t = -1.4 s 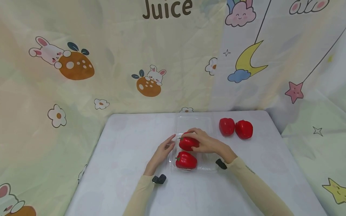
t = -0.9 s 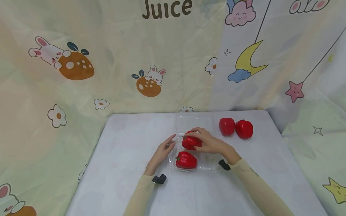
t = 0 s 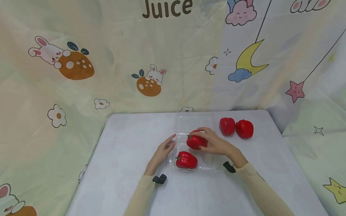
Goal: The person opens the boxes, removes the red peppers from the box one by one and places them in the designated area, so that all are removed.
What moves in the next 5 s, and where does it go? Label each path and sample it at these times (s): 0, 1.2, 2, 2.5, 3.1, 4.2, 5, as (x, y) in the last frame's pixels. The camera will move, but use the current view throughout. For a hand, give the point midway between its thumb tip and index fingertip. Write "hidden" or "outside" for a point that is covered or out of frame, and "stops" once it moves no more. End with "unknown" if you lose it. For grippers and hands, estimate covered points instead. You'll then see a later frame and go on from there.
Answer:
red bell pepper: (197, 140) (206, 139) (212, 138) (216, 138) (222, 139) (231, 142) (232, 145)
right hand: (197, 145) (206, 144) (212, 143) (216, 143) (223, 143) (232, 143) (233, 144)

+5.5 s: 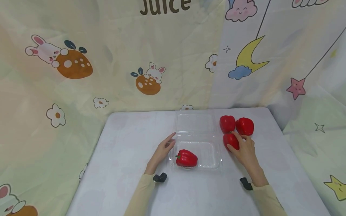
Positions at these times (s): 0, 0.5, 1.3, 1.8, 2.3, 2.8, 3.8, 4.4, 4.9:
right hand: (233, 141) (233, 140) (232, 141) (232, 140) (232, 139) (232, 138) (230, 138) (226, 139) (222, 139)

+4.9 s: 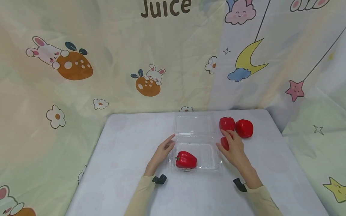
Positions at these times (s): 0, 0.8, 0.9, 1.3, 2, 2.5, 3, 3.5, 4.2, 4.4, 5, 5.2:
right hand: (222, 141) (215, 142) (214, 142) (209, 144) (200, 150) (194, 154) (190, 158) (186, 161) (183, 164) stops

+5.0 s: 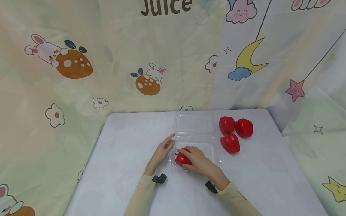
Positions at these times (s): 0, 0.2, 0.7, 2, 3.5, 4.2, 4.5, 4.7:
red bell pepper: (185, 157) (185, 157) (185, 157) (187, 156) (194, 154) (200, 152) (202, 151) (203, 151)
right hand: (182, 162) (182, 162) (182, 162) (184, 161) (192, 158) (198, 156) (200, 156) (202, 155)

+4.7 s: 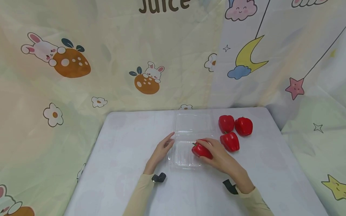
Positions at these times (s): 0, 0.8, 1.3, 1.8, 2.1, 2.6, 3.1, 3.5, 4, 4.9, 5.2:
red bell pepper: (202, 150) (208, 149) (211, 148) (215, 146) (217, 146) (222, 146) (227, 145) (234, 144) (241, 143) (249, 141) (251, 141)
right hand: (201, 154) (207, 153) (210, 152) (214, 150) (216, 149) (222, 148) (227, 147) (232, 145) (240, 143) (251, 140) (253, 140)

